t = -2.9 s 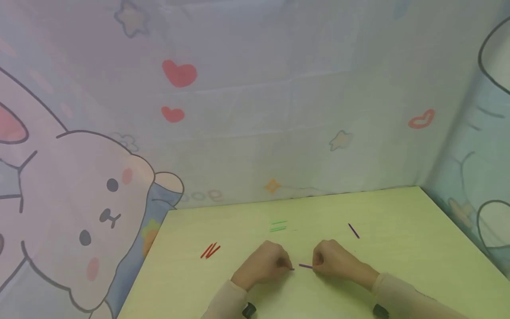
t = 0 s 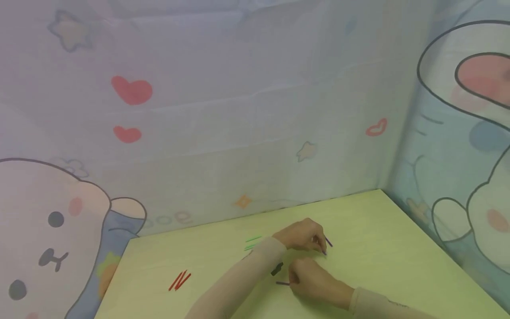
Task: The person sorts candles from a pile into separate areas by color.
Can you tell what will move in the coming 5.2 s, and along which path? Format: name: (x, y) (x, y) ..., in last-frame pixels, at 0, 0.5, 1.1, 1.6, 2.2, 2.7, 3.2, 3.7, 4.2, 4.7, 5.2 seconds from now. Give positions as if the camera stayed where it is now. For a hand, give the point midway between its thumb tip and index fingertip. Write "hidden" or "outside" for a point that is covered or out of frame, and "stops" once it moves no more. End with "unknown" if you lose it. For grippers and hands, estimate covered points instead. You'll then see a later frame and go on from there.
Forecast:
purple candle: (283, 284) (283, 283) (283, 283) (284, 283) (284, 283) (284, 284) (284, 283) (284, 282) (284, 282) (285, 276) (297, 245)
left hand: (317, 245) (320, 247) (321, 246) (318, 243) (305, 238) (281, 239) (256, 259) (239, 275) (238, 285) stops
right hand: (289, 276) (290, 276) (290, 276) (290, 277) (290, 277) (289, 277) (288, 278) (289, 278) (289, 277) (290, 271) (299, 246)

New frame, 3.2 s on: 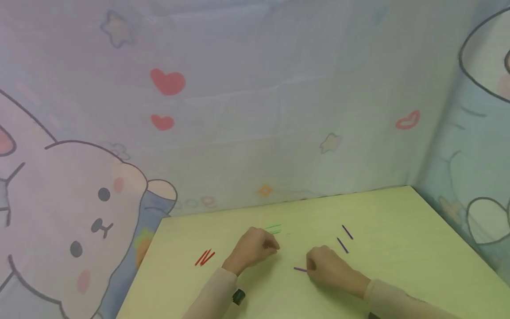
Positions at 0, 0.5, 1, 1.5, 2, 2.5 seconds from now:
purple candle: (301, 269) (301, 269) (301, 268) (302, 263) (315, 235) hidden
left hand: (275, 245) (258, 258) (257, 267) stops
right hand: (305, 265) (306, 265) (306, 264) (307, 259) (318, 236) unknown

